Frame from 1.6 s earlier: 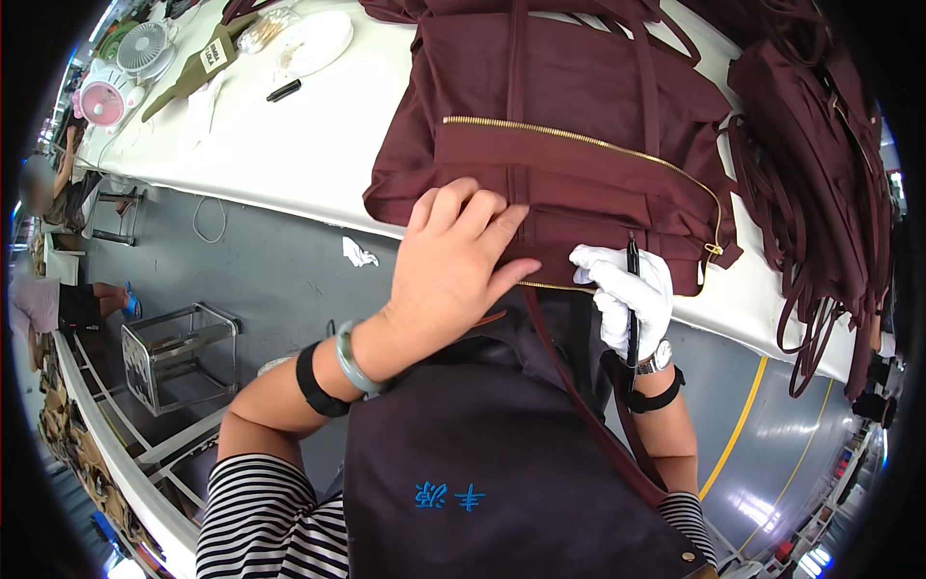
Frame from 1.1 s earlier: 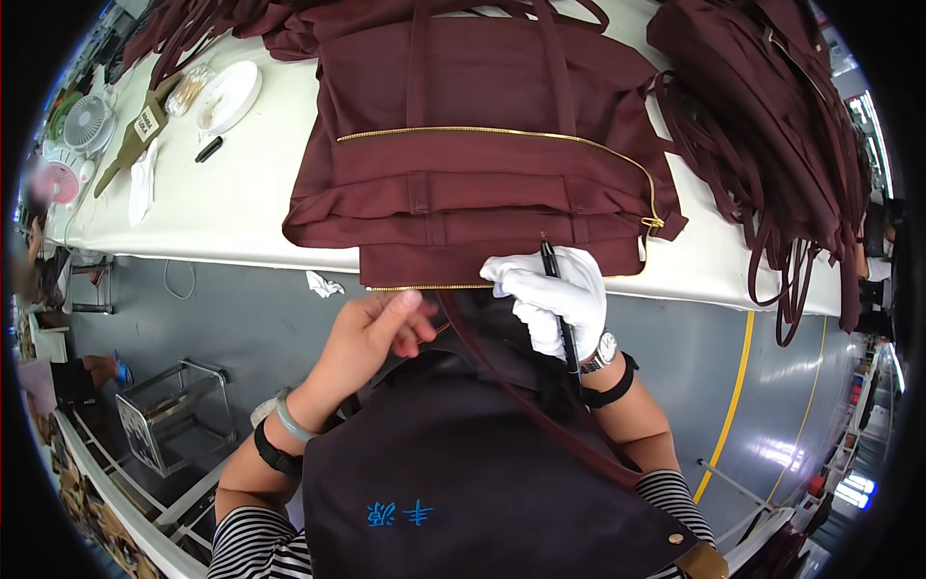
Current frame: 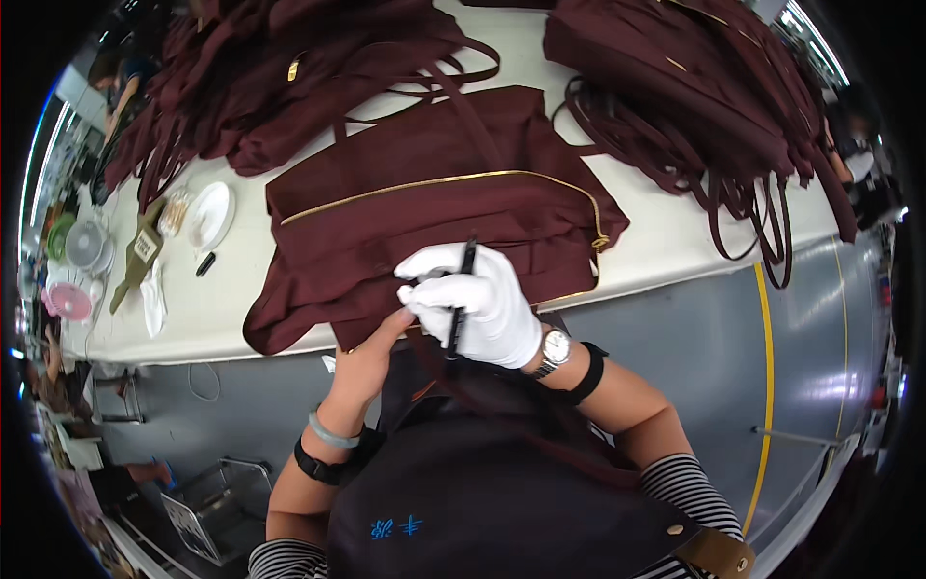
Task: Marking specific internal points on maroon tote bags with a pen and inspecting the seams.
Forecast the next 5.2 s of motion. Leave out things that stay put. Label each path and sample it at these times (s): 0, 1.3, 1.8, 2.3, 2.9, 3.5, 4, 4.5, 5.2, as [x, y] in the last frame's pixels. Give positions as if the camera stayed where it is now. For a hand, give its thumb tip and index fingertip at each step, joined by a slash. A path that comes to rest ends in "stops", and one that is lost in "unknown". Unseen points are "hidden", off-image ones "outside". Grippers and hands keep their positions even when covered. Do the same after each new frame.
maroon tote bag with gold zipper: [434, 211] [408, 220] [403, 225] [396, 219] [400, 221] [407, 218] [406, 219] [441, 208] [445, 204]
black pen: [460, 300] [471, 298] [475, 298] [478, 298] [479, 307] [498, 282] [498, 285] [481, 306] [462, 328]
left hand: [411, 311]/[408, 284] [403, 320]/[398, 268] [419, 314]/[399, 270] [413, 313]/[399, 273] [420, 303]/[405, 287] [425, 295]/[411, 289] [423, 295]/[412, 289] [408, 312]/[407, 296] [413, 307]/[405, 297]
right hand: [424, 305]/[420, 292] [431, 305]/[422, 298] [428, 302]/[431, 293] [435, 304]/[435, 288] [432, 306]/[434, 300] [445, 288]/[448, 276] [442, 287]/[445, 279] [437, 322]/[425, 312] [445, 331]/[415, 313]

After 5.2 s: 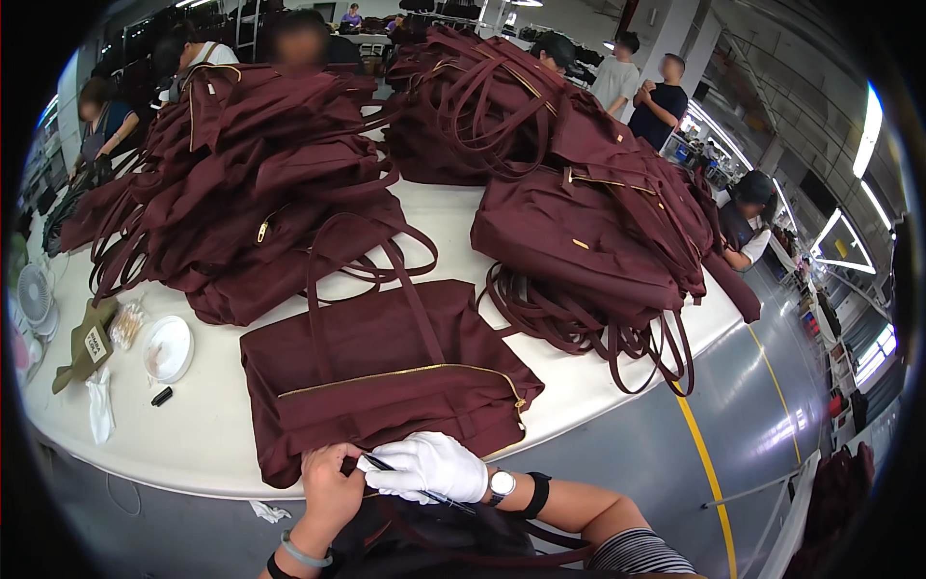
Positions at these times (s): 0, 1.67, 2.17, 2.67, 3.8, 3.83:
maroon tote bag with gold zipper: [388, 379] [369, 390] [386, 376] stops
right hand: [397, 486]/[372, 473] [402, 474]/[395, 467] [399, 482]/[375, 469] stops

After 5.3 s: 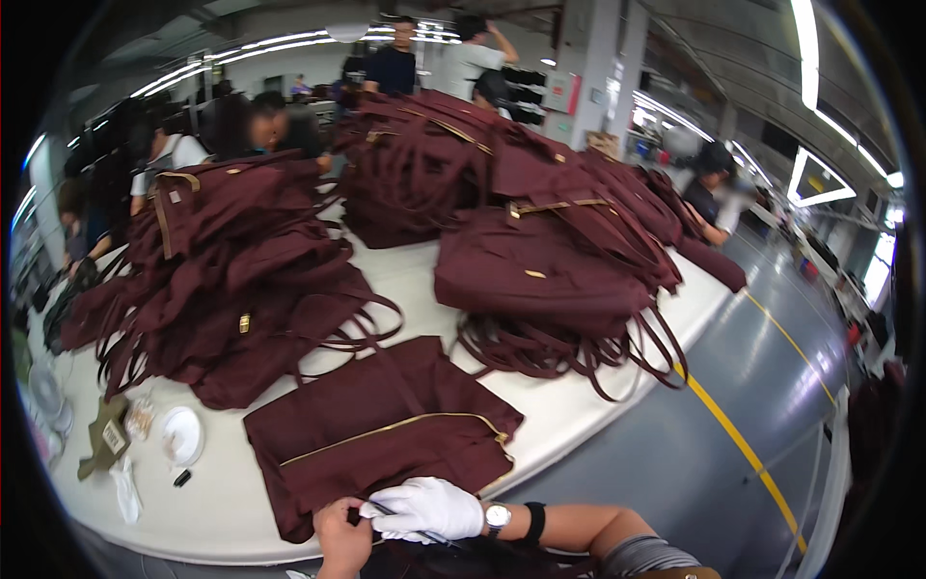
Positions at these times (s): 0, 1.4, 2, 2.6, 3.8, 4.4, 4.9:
maroon tote bag with gold zipper: [379, 434] [359, 454] [362, 454] [360, 454] hidden hidden [358, 454]
black pen: [411, 524] [445, 504] [428, 504] stops
left hand: [367, 517]/[360, 508] [375, 514]/[369, 506] [365, 492]/[363, 476] [362, 494]/[361, 475] unknown
right hand: [400, 528]/[377, 518] [418, 518]/[406, 507] [400, 506]/[391, 495] [385, 507]/[380, 504] stops

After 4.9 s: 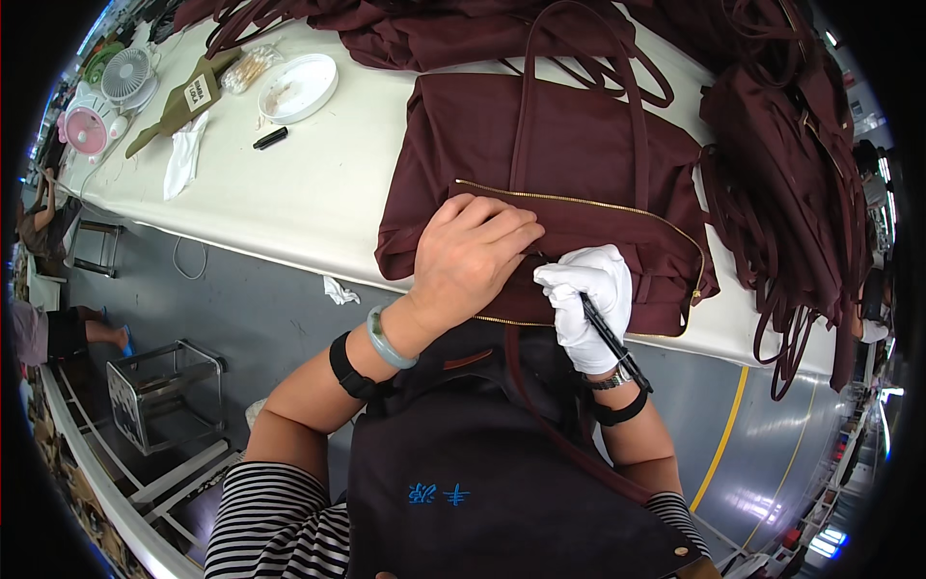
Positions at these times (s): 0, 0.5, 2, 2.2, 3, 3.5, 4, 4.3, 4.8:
maroon tote bag with gold zipper: [547, 200] [547, 200] [579, 204] [570, 206] [584, 218] [582, 218] [574, 222] stops
black pen: [596, 321] [589, 315] [543, 310] [576, 318] [696, 349] [680, 351] [717, 326] [710, 318] [707, 321]
left hand: [513, 247]/[535, 229] [511, 249]/[533, 230] [501, 244]/[523, 227] [516, 242]/[527, 228] [597, 316]/[610, 275] [624, 295]/[626, 282] [626, 299]/[630, 293] stops
right hand: [546, 286]/[545, 275] [544, 290]/[546, 268] [517, 287]/[508, 265] [582, 296]/[574, 271] [689, 317]/[688, 301] [673, 316]/[679, 299] [692, 298]/[680, 306] [677, 287]/[674, 299] [669, 289]/[668, 300]

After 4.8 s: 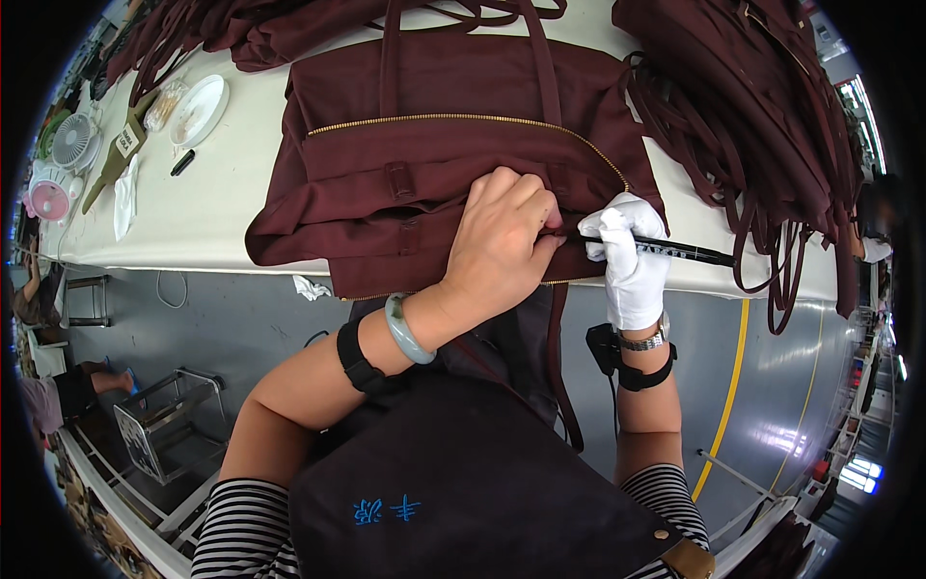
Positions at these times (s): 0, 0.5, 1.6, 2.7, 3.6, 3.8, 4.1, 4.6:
black pen: [651, 248] [649, 250] [615, 279] [627, 283] [624, 286] [611, 288] [624, 290] [654, 289]
left hand: [550, 236]/[547, 228] [550, 236]/[547, 228] [542, 234]/[545, 225] [542, 236]/[545, 227] [544, 237]/[544, 229] [536, 236]/[542, 229] [539, 235]/[541, 228] [538, 216]/[545, 195]
right hand: [592, 215]/[596, 229] [588, 219]/[589, 233] [570, 267]/[566, 250] [573, 266]/[574, 248] [574, 268]/[579, 253] [560, 278]/[567, 261] [572, 274]/[573, 260] [621, 256]/[609, 217]

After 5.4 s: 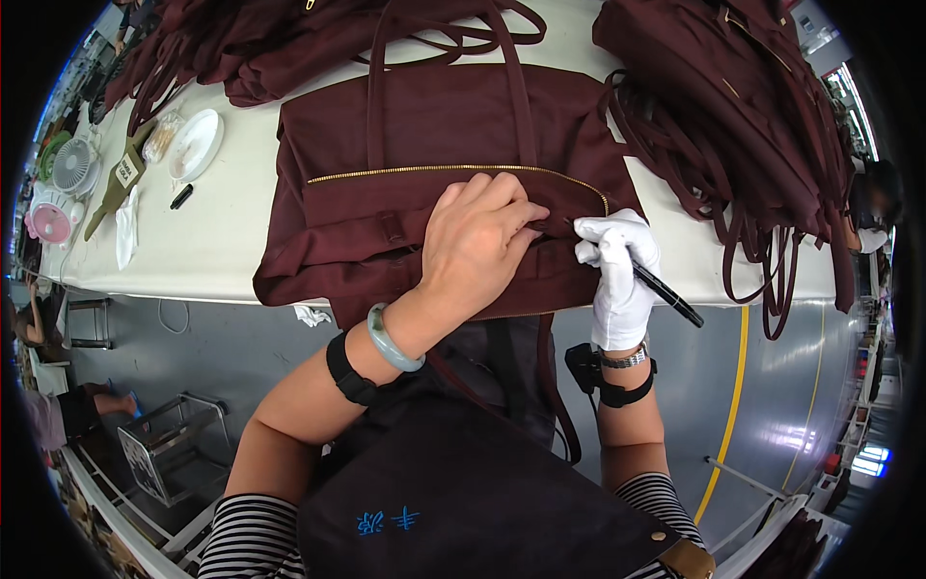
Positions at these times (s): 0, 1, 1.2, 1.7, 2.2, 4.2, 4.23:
black pen: [639, 274] [622, 283] [636, 280] [575, 294] [583, 288] stops
right hand: [606, 236]/[584, 218] [561, 243]/[563, 242] [597, 246]/[593, 237] [535, 266]/[532, 246] [540, 256]/[541, 236] [546, 258]/[542, 235] [548, 256]/[546, 233]

